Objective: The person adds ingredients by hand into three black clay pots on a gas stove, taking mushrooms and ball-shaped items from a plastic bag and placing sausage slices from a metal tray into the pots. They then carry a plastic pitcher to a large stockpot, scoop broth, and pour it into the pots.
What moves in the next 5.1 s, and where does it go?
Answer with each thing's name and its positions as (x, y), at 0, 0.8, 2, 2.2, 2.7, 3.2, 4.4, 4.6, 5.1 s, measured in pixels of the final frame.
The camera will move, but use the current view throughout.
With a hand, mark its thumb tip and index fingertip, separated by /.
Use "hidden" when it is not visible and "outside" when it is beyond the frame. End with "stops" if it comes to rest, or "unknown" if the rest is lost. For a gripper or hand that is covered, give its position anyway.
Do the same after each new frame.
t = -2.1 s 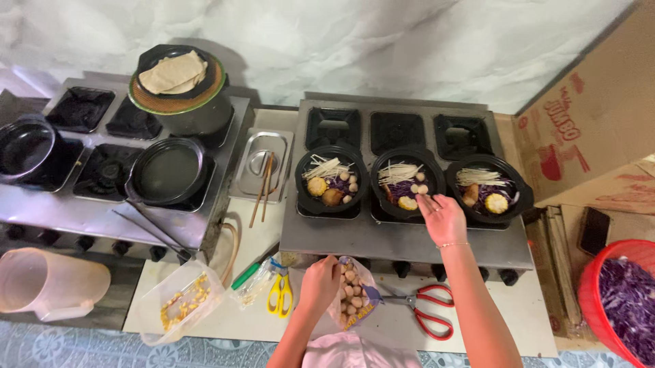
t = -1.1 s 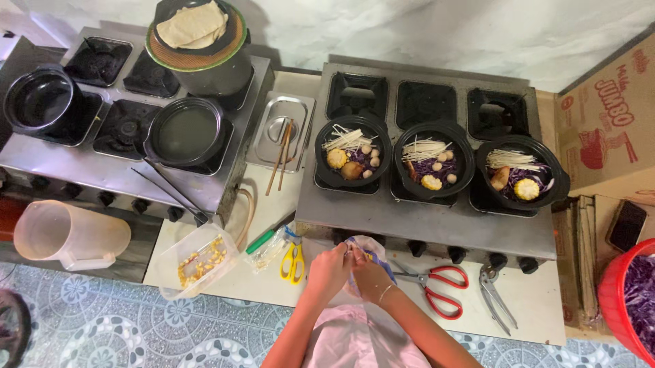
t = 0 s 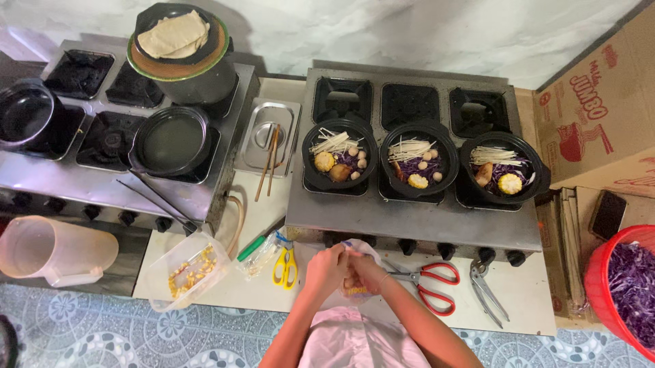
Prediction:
clear plastic bag of food balls: (355, 270) (354, 269) (359, 274) (358, 271) (351, 268) (349, 268) (381, 284) (379, 271) (374, 279)
handful of beige food balls: hidden (384, 268) (520, 195) (489, 185) stops
left hand: (344, 254)/(341, 257) (342, 253)/(337, 254) (347, 252)/(343, 253) (345, 252)/(342, 254) (334, 253)/(329, 259) (335, 259)/(330, 263) (367, 276)/(359, 283) (363, 264)/(359, 275) (362, 255)/(358, 268)
right hand: (334, 253)/(331, 263) (388, 246)/(380, 247) (519, 181)/(515, 170) (526, 177)/(517, 171) (364, 265)/(355, 256) (364, 266)/(360, 255) (410, 286)/(415, 271) (379, 289)/(375, 278) (372, 280)/(358, 251)

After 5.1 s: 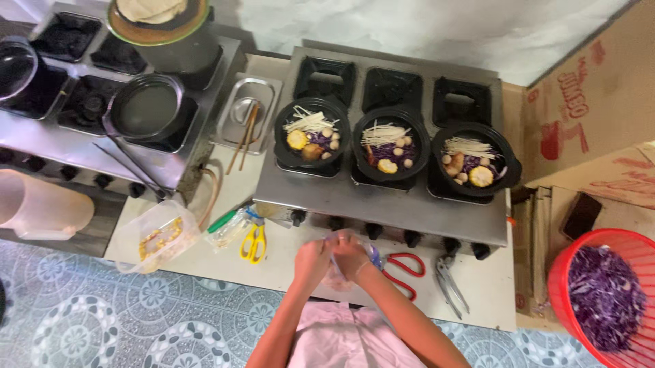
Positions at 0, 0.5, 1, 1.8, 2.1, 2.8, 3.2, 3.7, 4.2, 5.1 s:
clear plastic bag of food balls: (342, 266) (347, 256) (334, 268) (331, 273) (338, 275) (342, 276) (342, 275) (339, 274) (334, 266) (262, 221)
handful of beige food balls: hidden hidden hidden (345, 271) (403, 245) (494, 197) (486, 187) (463, 173) stops
left hand: (331, 240)/(327, 253) (334, 242)/(329, 254) (333, 247)/(327, 257) (331, 249)/(323, 255) (330, 250)/(325, 255) (331, 250)/(324, 255) (332, 250)/(324, 256) (330, 247)/(325, 252) (332, 273)/(319, 275) (264, 208)/(272, 209)
right hand: (340, 266)/(329, 237) (323, 257)/(321, 249) (332, 240)/(322, 250) (352, 253)/(338, 257) (420, 227)/(405, 226) (504, 173)/(497, 173) (493, 177)/(497, 166) (354, 264)/(351, 254) (360, 273)/(376, 249) (311, 227)/(315, 217)

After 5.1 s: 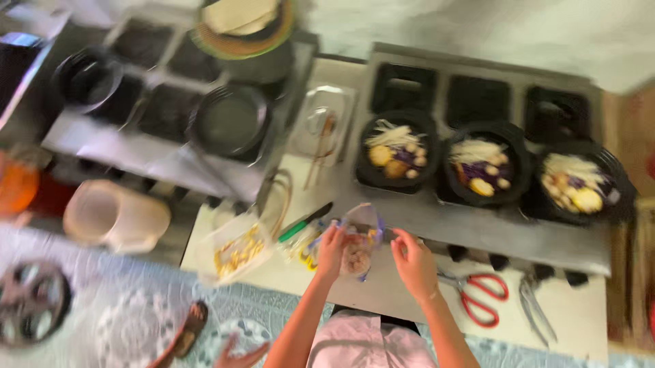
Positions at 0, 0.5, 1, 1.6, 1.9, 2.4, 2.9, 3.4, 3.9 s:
clear plastic bag of food balls: (357, 243) (352, 243) (325, 228) stops
left hand: (344, 224)/(351, 225) (344, 241)/(348, 240) outside outside outside outside outside outside outside
right hand: (394, 245)/(397, 234) (437, 331)/(438, 323) outside outside outside outside outside outside outside

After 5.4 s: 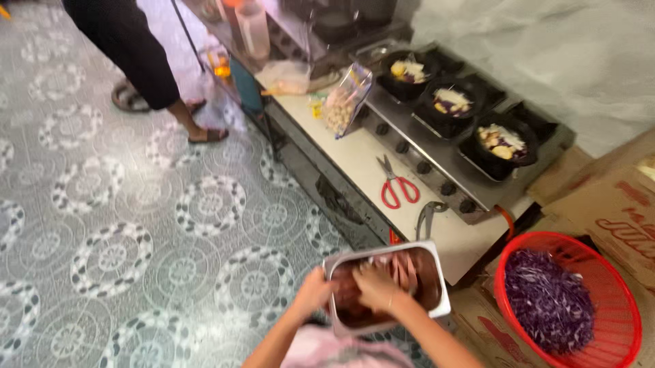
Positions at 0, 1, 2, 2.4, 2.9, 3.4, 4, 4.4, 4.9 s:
metal tray of sausage slices: (386, 287) (373, 199) (379, 178) stops
handful of pink sausage slices: hidden (383, 187) (396, 194) (398, 194) (393, 208) (391, 205) (393, 205) (394, 199) (398, 211)
few pink sausage slices: hidden hidden hidden (389, 134) (407, 91) (402, 90) stops
left hand: (335, 283)/(341, 280) (358, 174)/(354, 177) (391, 172)/(393, 169) (382, 125)/(388, 119) (406, 89)/(413, 82) (400, 84)/(407, 80) (404, 84)/(406, 80) (432, 112)/(437, 109) (442, 119)/(444, 118)
right hand: (359, 295)/(354, 275) (379, 183)/(384, 185) (397, 190)/(396, 187) (396, 186)/(390, 191) (396, 202)/(391, 204) (391, 196)/(385, 199) (393, 198)/(388, 201) (395, 193)/(390, 196) (400, 205)/(394, 207)

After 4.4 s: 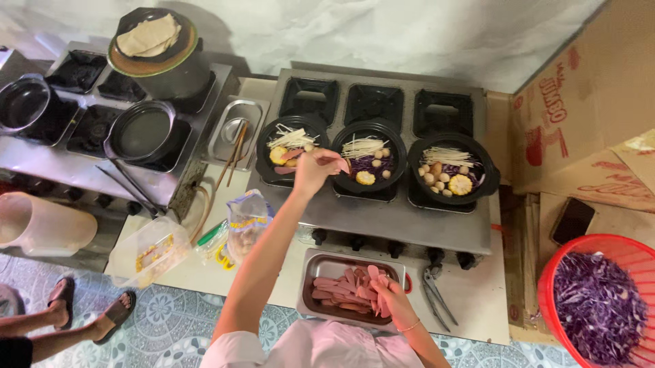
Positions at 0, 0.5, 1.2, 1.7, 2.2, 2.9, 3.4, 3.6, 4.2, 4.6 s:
handful of pink sausage slices: (378, 283) (390, 291) (393, 293) (393, 290) (387, 272) (385, 286) (395, 296) (413, 283) (417, 276) (434, 246)
pink sausage slice: hidden hidden hidden hidden hidden (378, 263) (353, 165) stops
left hand: (340, 163)/(341, 156) (354, 160)/(353, 156) (354, 166)/(355, 168) (349, 165)/(352, 157) (370, 271)/(374, 258) (375, 260)/(380, 257) (356, 181)/(356, 175) (376, 243)/(382, 235) (393, 273)/(393, 261) (394, 270)/(396, 247)
right hand: (373, 277)/(369, 280) (387, 284)/(381, 287) (388, 285)/(382, 292) (387, 284)/(383, 290) (386, 265)/(381, 271) (381, 277)/(378, 284) (391, 280)/(382, 277) (422, 267)/(404, 264) (440, 262)/(416, 247) (466, 233)/(438, 219)

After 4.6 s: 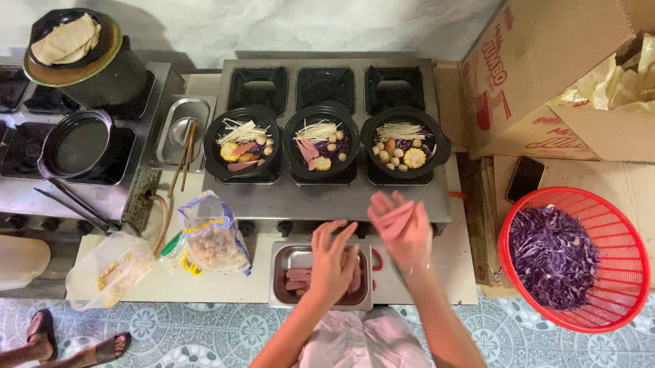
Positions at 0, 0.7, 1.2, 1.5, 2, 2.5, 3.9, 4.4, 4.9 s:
handful of pink sausage slices: (394, 219) (405, 157) stops
couple of pink sausage slices: hidden hidden hidden hidden hidden (348, 250) (402, 141) stops
left hand: (355, 248)/(354, 226) (311, 256)/(311, 242) (335, 269)/(332, 259) (333, 263)/(332, 263) (341, 270)/(340, 266) (341, 246)/(340, 239) (321, 277)/(325, 260) (324, 261)/(318, 263) (324, 266)/(323, 261)
right hand: (422, 202)/(396, 192) (436, 152)/(419, 152) (374, 253)/(363, 246) (377, 259)/(366, 253) (377, 261)/(367, 255) (379, 238)/(353, 233) (408, 245)/(398, 237) (400, 207)/(392, 201) (402, 150)/(409, 138)

